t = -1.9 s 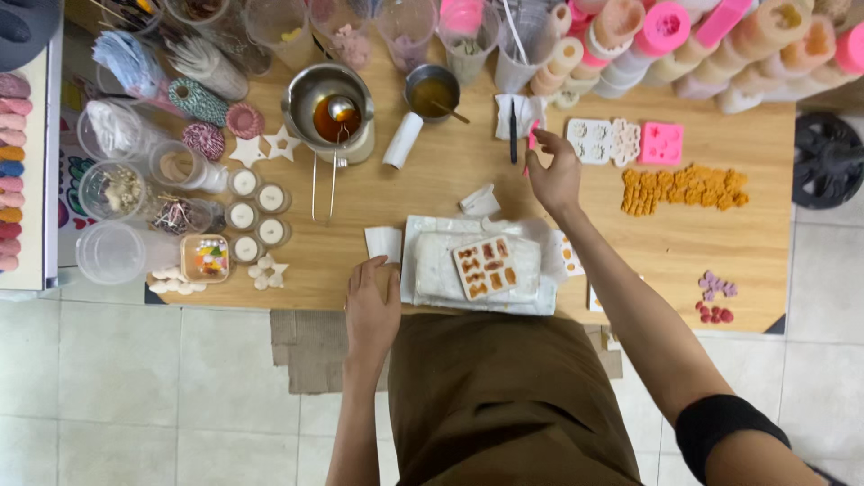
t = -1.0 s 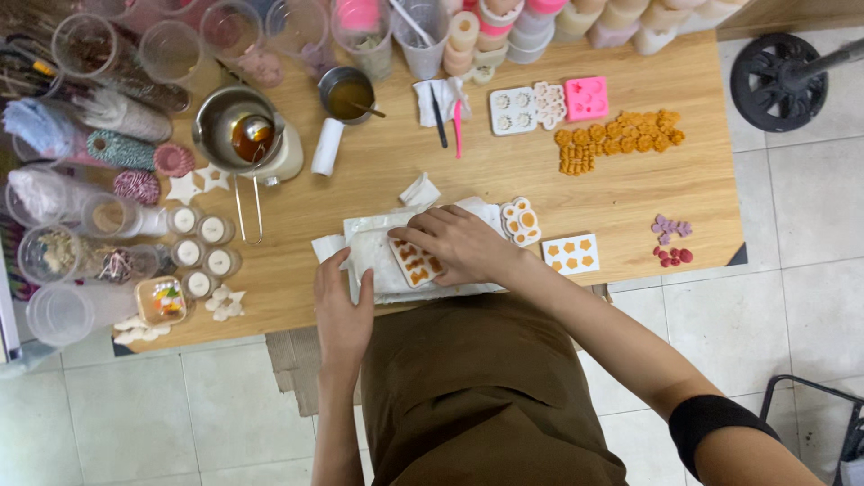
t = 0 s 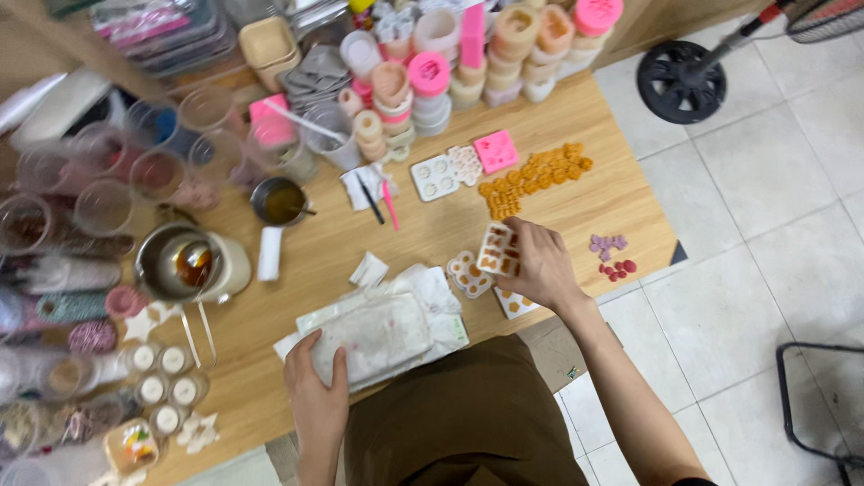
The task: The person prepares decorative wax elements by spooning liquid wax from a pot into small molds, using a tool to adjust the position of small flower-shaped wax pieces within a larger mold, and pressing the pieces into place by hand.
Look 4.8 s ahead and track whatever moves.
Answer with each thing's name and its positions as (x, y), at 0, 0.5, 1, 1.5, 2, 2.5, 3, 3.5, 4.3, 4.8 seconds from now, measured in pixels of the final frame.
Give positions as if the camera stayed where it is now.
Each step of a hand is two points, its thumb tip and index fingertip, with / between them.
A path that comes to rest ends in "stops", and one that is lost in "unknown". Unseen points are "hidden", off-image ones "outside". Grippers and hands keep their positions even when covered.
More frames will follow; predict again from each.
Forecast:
white square mold with filled bow shapes: (502, 250) (553, 226) (556, 242) (561, 271) (553, 278) stops
pale scalloped flower mold: (464, 165) (464, 165) (464, 165) (464, 165) (464, 165) (464, 165) (461, 177) (449, 209) (345, 353) (352, 343)
left hand: (340, 350)/(316, 332) (378, 334)/(355, 309) (389, 328)/(367, 307) (389, 336)/(369, 313) (385, 340)/(367, 318) (356, 352)/(334, 332) (337, 355)/(317, 324) outside/(328, 466) (278, 390)/(280, 386) (314, 367)/(301, 331)
right hand: (500, 278)/(509, 220) (537, 240)/(575, 209) (539, 256)/(578, 228) (545, 284)/(585, 257) (519, 223)/(530, 202) (473, 198)/(460, 140) (471, 183)/(459, 155) (465, 206)/(474, 199) (367, 331)/(379, 316) (399, 278)/(391, 258)

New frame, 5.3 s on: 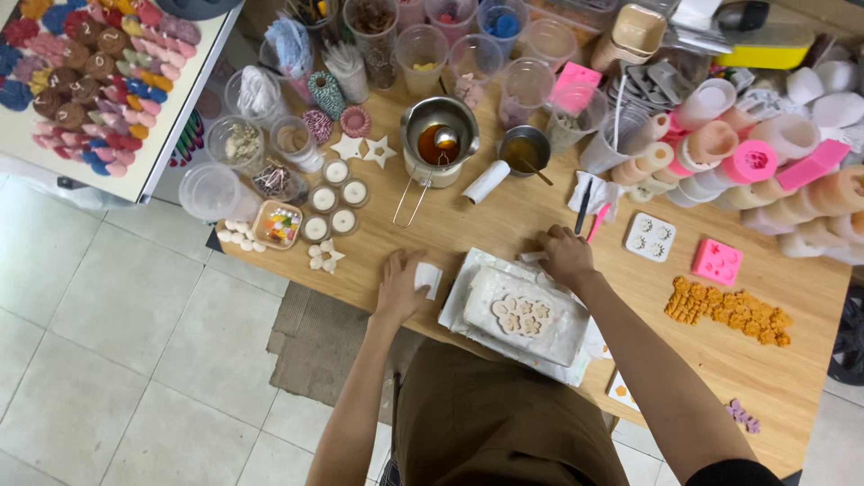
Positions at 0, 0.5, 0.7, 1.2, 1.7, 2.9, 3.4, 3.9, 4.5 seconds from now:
folded white tissue: (427, 279) (411, 265) (377, 239) (386, 206) (408, 201) (441, 202) (461, 221) (480, 242) (497, 256)
crumpled white tissue: (535, 257) (573, 241) (583, 254) (588, 257) (576, 258) (480, 179) (481, 202) (508, 225) (605, 173)
steel melting pot with wire handle: (440, 134) (440, 134) (440, 134) (440, 134) (440, 134) (433, 137) (451, 140) (470, 161) (498, 173)
small round metal spoon: (445, 140) (445, 140) (445, 140) (445, 140) (445, 140) (434, 128) (452, 129) (475, 168) (501, 191)
left hand: (427, 293)/(423, 255) (400, 264)/(403, 256) (353, 219)/(370, 221) (385, 199)/(383, 177) (390, 169)/(406, 174) (442, 193)/(457, 207) (466, 211)/(488, 222) (478, 230)/(494, 254) (498, 247)/(511, 269)
right hand: (542, 263)/(538, 240) (580, 247)/(593, 237) (590, 257)/(603, 248) (596, 262)/(607, 253) (584, 262)/(598, 252) (499, 164)/(485, 158) (502, 195)/(488, 191) (518, 223)/(509, 218) (629, 166)/(610, 151)

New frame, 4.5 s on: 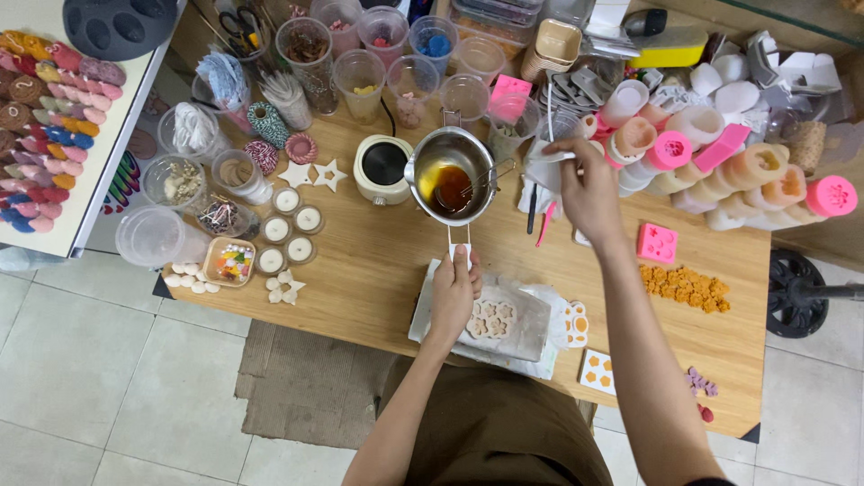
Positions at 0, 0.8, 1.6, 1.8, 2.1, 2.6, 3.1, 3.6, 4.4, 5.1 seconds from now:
folded white tissue: (460, 255) (472, 259) (480, 258) (480, 257) (481, 258) (480, 261) (481, 259) (484, 260) (471, 284) (459, 322)
crumpled white tissue: (547, 165) (540, 195) (531, 178) (528, 167) (509, 164) (493, 169) (506, 173) (502, 194) (545, 198) (542, 239)
steel melting pot with wire handle: (451, 175) (476, 181) (486, 179) (486, 180) (486, 182) (483, 187) (484, 184) (486, 186) (497, 202) (495, 238)
small round metal spoon: (456, 193) (468, 205) (476, 200) (476, 197) (480, 198) (484, 180) (492, 182) (496, 202) (500, 196) (500, 234)
left hand: (460, 247)/(475, 267) (475, 252)/(484, 274) (483, 250)/(494, 272) (484, 250)/(494, 272) (484, 250)/(494, 273) (482, 253)/(494, 276) (481, 253)/(491, 275) (485, 254)/(494, 276) (464, 270)/(478, 300) (454, 308)/(461, 339)
right hand: (567, 156)/(549, 145) (556, 179)/(532, 186) (524, 193)/(523, 168) (522, 180)/(525, 167) (503, 174)/(500, 165) (497, 176)/(484, 163) (512, 180)/(497, 159) (504, 197)/(491, 179) (536, 197)/(530, 184) (531, 236)/(531, 218)

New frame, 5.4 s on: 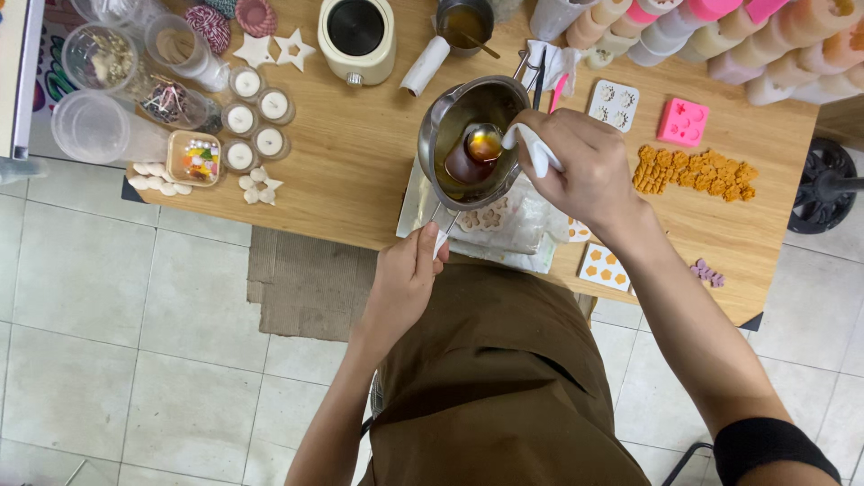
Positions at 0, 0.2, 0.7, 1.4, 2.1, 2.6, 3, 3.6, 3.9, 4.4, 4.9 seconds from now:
folded white tissue: (437, 242) (439, 240) (426, 239) (409, 234) (411, 231) (414, 235) (422, 237) (432, 244) (434, 244) (433, 243) (416, 229)
crumpled white tissue: (533, 147) (538, 139) (548, 167) (546, 210) (522, 246) (528, 253) (586, 206) (525, 180) (526, 173) (537, 164) (555, 207)
steel melting pot with wire handle: (477, 142) (473, 143) (460, 154) (437, 149) (439, 146) (443, 150) (455, 153) (472, 158) (475, 159) (473, 158) (450, 145)
small round metal spoon: (483, 143) (479, 150) (486, 172) (492, 200) (491, 196) (492, 204) (501, 184) (479, 153) (477, 161) (475, 163) (498, 193)
left hand: (431, 226)/(440, 258) (431, 225)/(440, 256) (419, 226)/(427, 255) (400, 221)/(411, 250) (403, 218)/(413, 249) (406, 222)/(415, 252) (414, 225)/(421, 256) (426, 232)/(430, 259) (427, 232)/(430, 261) (426, 232)/(431, 261) (409, 219)/(416, 247)
right hand: (521, 139)/(521, 120) (526, 129)/(524, 116) (540, 157)/(535, 152) (536, 196)/(534, 191) (520, 228)/(512, 217) (515, 233)/(511, 222) (578, 188)/(568, 186) (513, 166)/(513, 151) (517, 161)/(517, 151) (529, 155)/(528, 142) (544, 196)/(545, 188)

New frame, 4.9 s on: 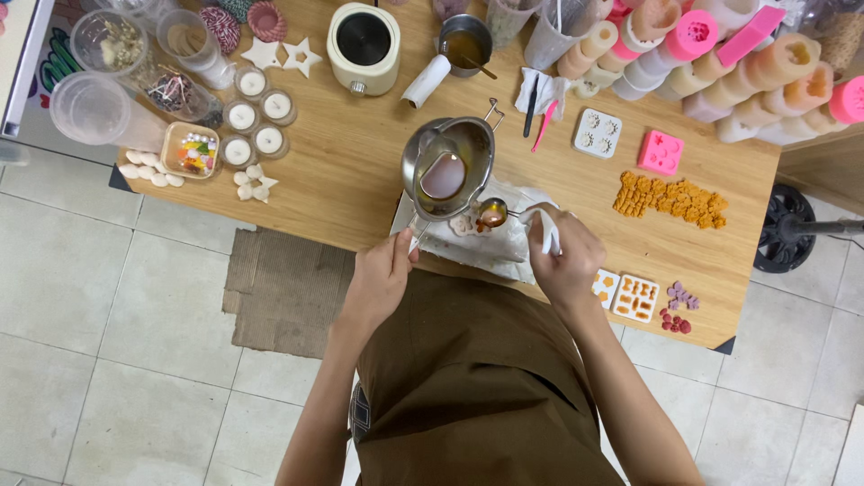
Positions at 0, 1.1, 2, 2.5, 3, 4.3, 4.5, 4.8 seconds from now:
folded white tissue: (412, 243) (408, 246) (421, 252) (422, 257) (407, 249) (393, 242) stops
crumpled white tissue: (545, 227) (525, 256) (503, 194) (508, 187) (546, 189) (502, 249) (495, 256) (493, 262)
steel melting pot with wire handle: (448, 166) (440, 168) (461, 175) (462, 179) (443, 173) (423, 164) stops
small round metal spoon: (493, 212) (490, 214) (471, 160) (467, 170) (479, 184) (476, 199) (473, 202) (472, 205)
left hand: (407, 233)/(411, 261) (401, 234)/(407, 265) (417, 242)/(418, 270) (418, 244)/(419, 270) (401, 238)/(403, 264) (387, 229)/(394, 258) stops
right hand: (535, 216)/(536, 209) (515, 237)/(513, 229) (496, 182)/(498, 165) (500, 179)/(501, 164) (536, 177)/(531, 173) (511, 241)/(495, 219) (506, 244)/(487, 227) (501, 243)/(485, 235)

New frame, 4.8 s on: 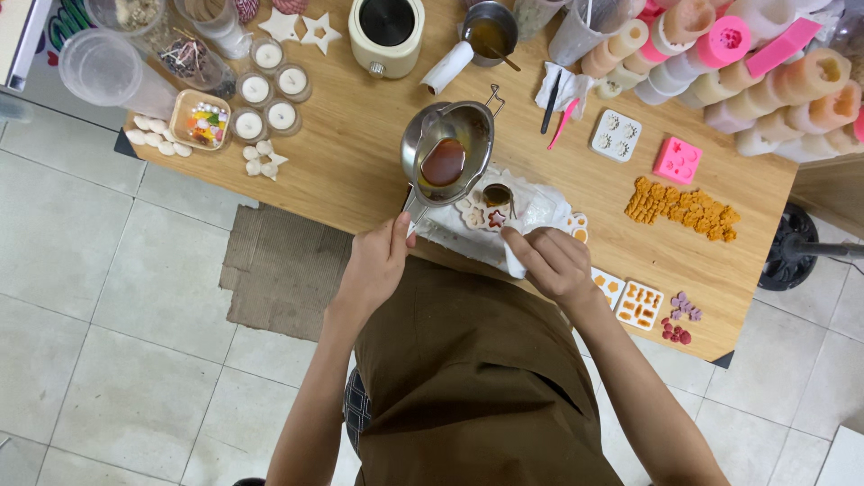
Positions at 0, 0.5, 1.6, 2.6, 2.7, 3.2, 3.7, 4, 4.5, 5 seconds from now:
folded white tissue: (410, 228) (415, 228) (444, 245) (421, 233) (422, 233) (422, 234) (426, 237) (434, 243) stops
crumpled white tissue: (513, 257) (554, 239) (552, 183) (547, 240) (546, 244) (536, 254) (589, 217) (528, 204) (532, 197) (569, 202)
steel melting pot with wire handle: (448, 151) (454, 151) (496, 169) (464, 156) (464, 158) (464, 158) (471, 162) (483, 169) stops
small round metal spoon: (497, 196) (506, 188) (502, 161) (520, 192) (520, 192) (515, 195) (519, 179) (492, 161) (488, 162) (503, 179)
left hand: (405, 216)/(408, 246) (411, 213)/(410, 243) (441, 231)/(438, 257) (417, 219)/(416, 248) (416, 220)/(417, 248) (418, 221)/(418, 251) (424, 223)/(422, 250) (432, 232)/(430, 255) (433, 231)/(429, 257) (428, 229)/(427, 247)
right hand: (523, 238)/(508, 228) (548, 213)/(542, 207) (543, 174)/(546, 159) (546, 222)/(543, 213) (545, 226)/(541, 215) (548, 241)/(532, 225) (581, 200)/(575, 194) (521, 188)/(523, 176) (524, 182)/(525, 170) (562, 186)/(559, 180)

